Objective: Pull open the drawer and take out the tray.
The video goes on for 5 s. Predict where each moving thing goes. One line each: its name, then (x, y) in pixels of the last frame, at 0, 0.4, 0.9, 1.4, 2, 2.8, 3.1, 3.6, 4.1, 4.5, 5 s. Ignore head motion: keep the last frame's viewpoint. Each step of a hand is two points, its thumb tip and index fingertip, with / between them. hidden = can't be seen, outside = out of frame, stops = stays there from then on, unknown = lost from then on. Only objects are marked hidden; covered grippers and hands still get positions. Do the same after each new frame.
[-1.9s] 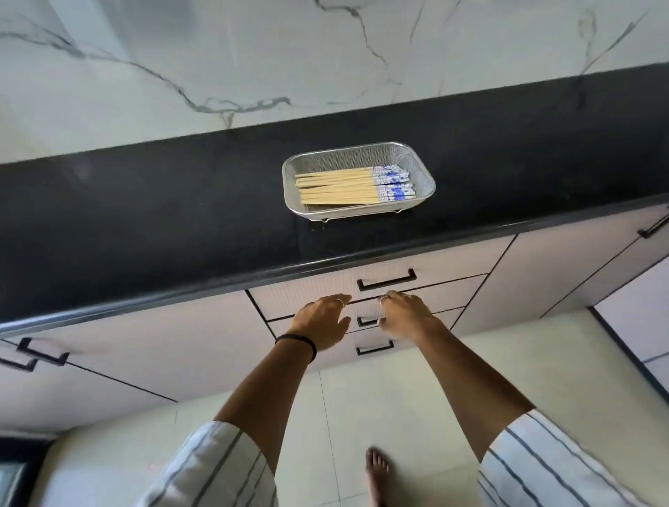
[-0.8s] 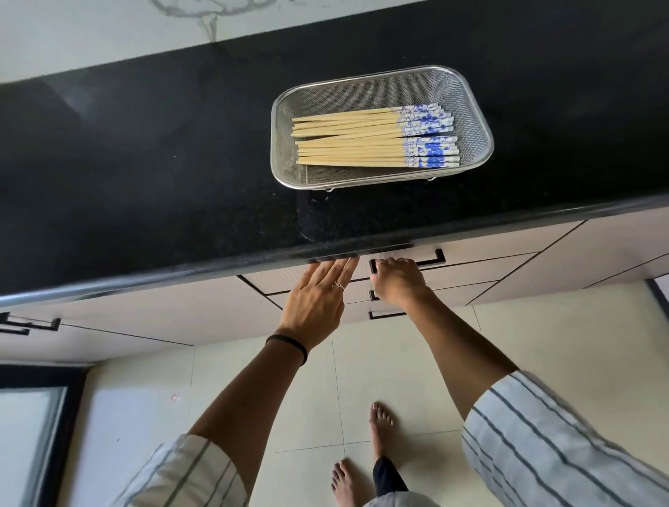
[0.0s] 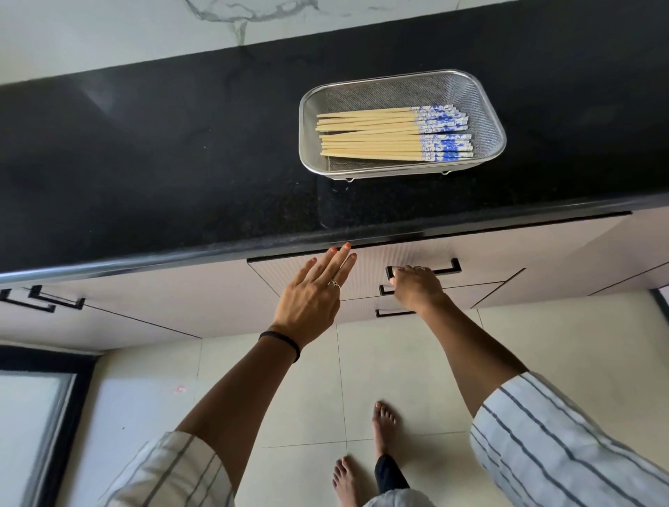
pink-fronted drawer with black handle: (423, 261) (425, 265) (435, 284) (441, 309) (459, 358) (470, 402) (467, 402) (471, 384) (438, 386) stops
left hand: (333, 288)/(348, 251) (331, 296)/(341, 259) (350, 326)/(353, 292) (358, 384)/(362, 352) (372, 499)/(375, 459) outside outside outside (247, 419)/(255, 365) (223, 333)/(228, 279) (296, 224)/(290, 163)
right hand: (397, 278)/(398, 270) (407, 297)/(400, 285) (408, 342)/(408, 328) (423, 380)/(423, 362) (448, 494)/(442, 469) outside outside outside (303, 411)/(313, 413) (285, 321)/(284, 323) (340, 185)/(343, 167)

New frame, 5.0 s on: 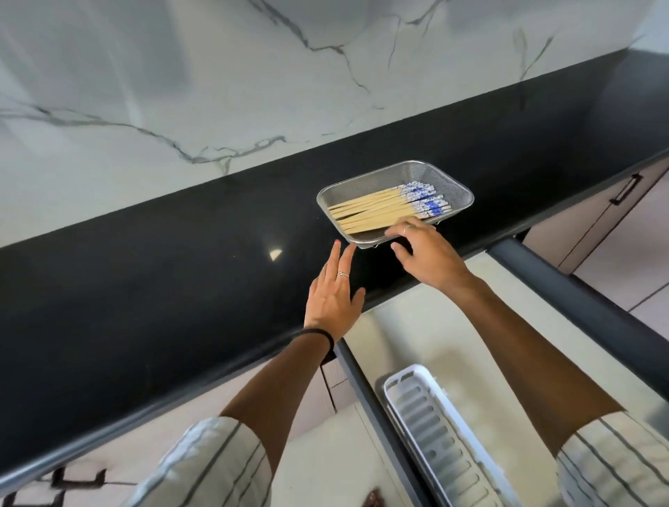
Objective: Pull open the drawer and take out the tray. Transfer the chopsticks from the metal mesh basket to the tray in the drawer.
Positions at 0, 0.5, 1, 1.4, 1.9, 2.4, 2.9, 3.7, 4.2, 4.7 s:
bunch of wooden chopsticks with blue-white ends: hidden hidden (395, 221) (398, 220) (395, 213) (401, 183) (458, 330) (448, 459) (443, 452) (435, 458)
left hand: (362, 287)/(348, 241) (379, 259)/(353, 219) (377, 251)/(354, 227) (376, 252)/(357, 232) (372, 254)/(357, 237) (374, 259)/(354, 224) (377, 268)/(359, 231) stops
right hand: (394, 245)/(388, 233) (398, 222)/(400, 210) (407, 228)/(397, 211) (410, 217)/(397, 210) (409, 213)/(398, 209) (426, 191)/(411, 180) (462, 340)/(451, 340) (440, 460)/(439, 460) (436, 449)/(435, 453) (431, 444)/(435, 452)

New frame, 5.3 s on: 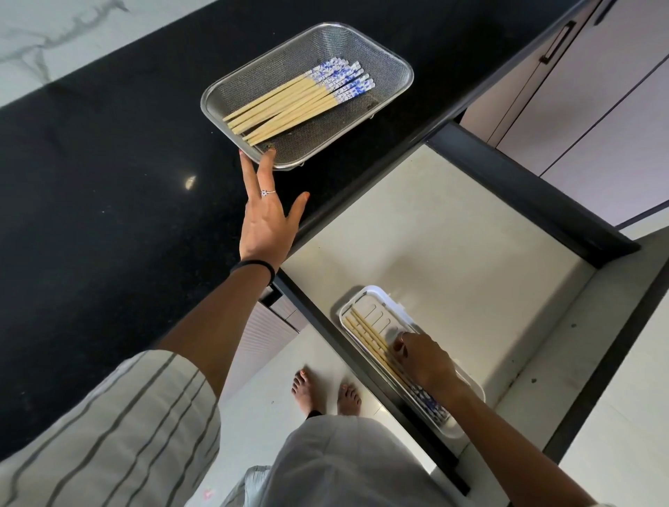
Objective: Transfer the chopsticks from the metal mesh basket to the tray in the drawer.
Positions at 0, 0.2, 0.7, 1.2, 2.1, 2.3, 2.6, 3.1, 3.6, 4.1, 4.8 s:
right hand: (391, 345)/(393, 347) (402, 353)/(394, 349) (400, 359)/(395, 356) (406, 369)/(393, 352) (395, 378)/(389, 341) (392, 373)/(386, 338) (392, 366)/(386, 334) (391, 369)/(382, 341) (391, 364)/(383, 342) (392, 352)/(385, 350) (397, 362)/(391, 360)

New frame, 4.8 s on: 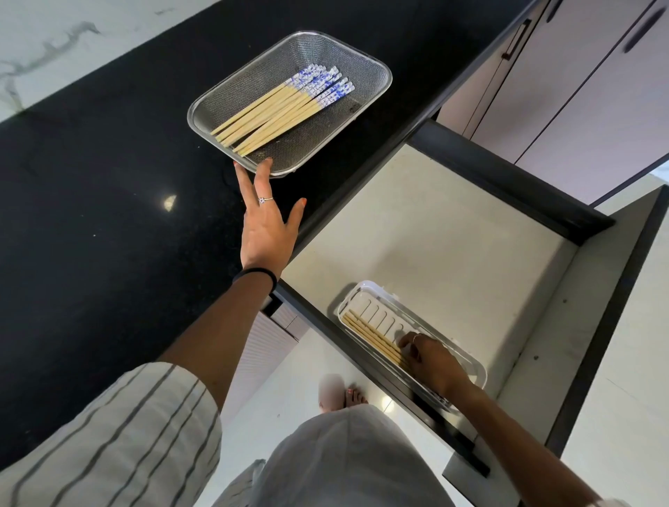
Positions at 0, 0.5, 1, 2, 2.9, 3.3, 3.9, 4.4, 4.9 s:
bunch of wooden chopsticks with blue-white ends: hidden hidden hidden hidden (293, 119) (301, 125) (296, 98) outside (428, 241)
right hand: (404, 355)/(398, 355) (403, 351)/(393, 352) (412, 358)/(402, 353) (393, 212)/(380, 208) (300, 131)/(276, 108) (305, 128)/(285, 119) (306, 104)/(288, 100) (334, 13)/(330, 12) (417, 246)/(406, 245)

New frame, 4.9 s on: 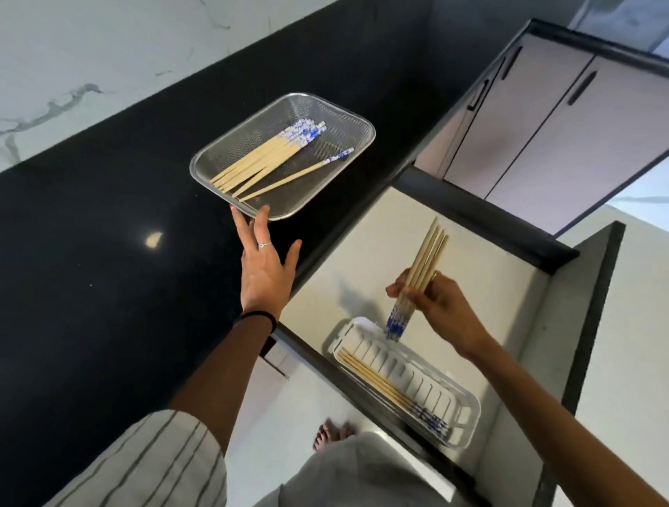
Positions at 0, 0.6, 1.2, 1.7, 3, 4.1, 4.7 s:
bunch of wooden chopsticks with blue-white ends: (417, 280) (398, 334) (398, 384) (399, 381) stops
right hand: (408, 286)/(397, 285) (395, 348)/(393, 347) (387, 365)/(397, 372) (404, 368)/(400, 372) (403, 375)/(393, 357) (405, 399)/(387, 364) (406, 403)/(386, 368)

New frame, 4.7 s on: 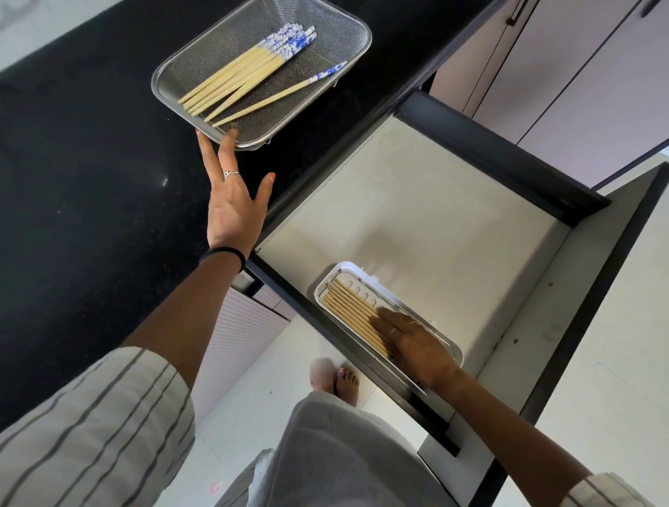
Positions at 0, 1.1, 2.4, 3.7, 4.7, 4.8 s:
right hand: (388, 349)/(371, 314) (385, 341)/(366, 313) (387, 336)/(368, 318) (317, 111)/(299, 101) (277, 97)/(245, 67) (276, 95)/(253, 79)

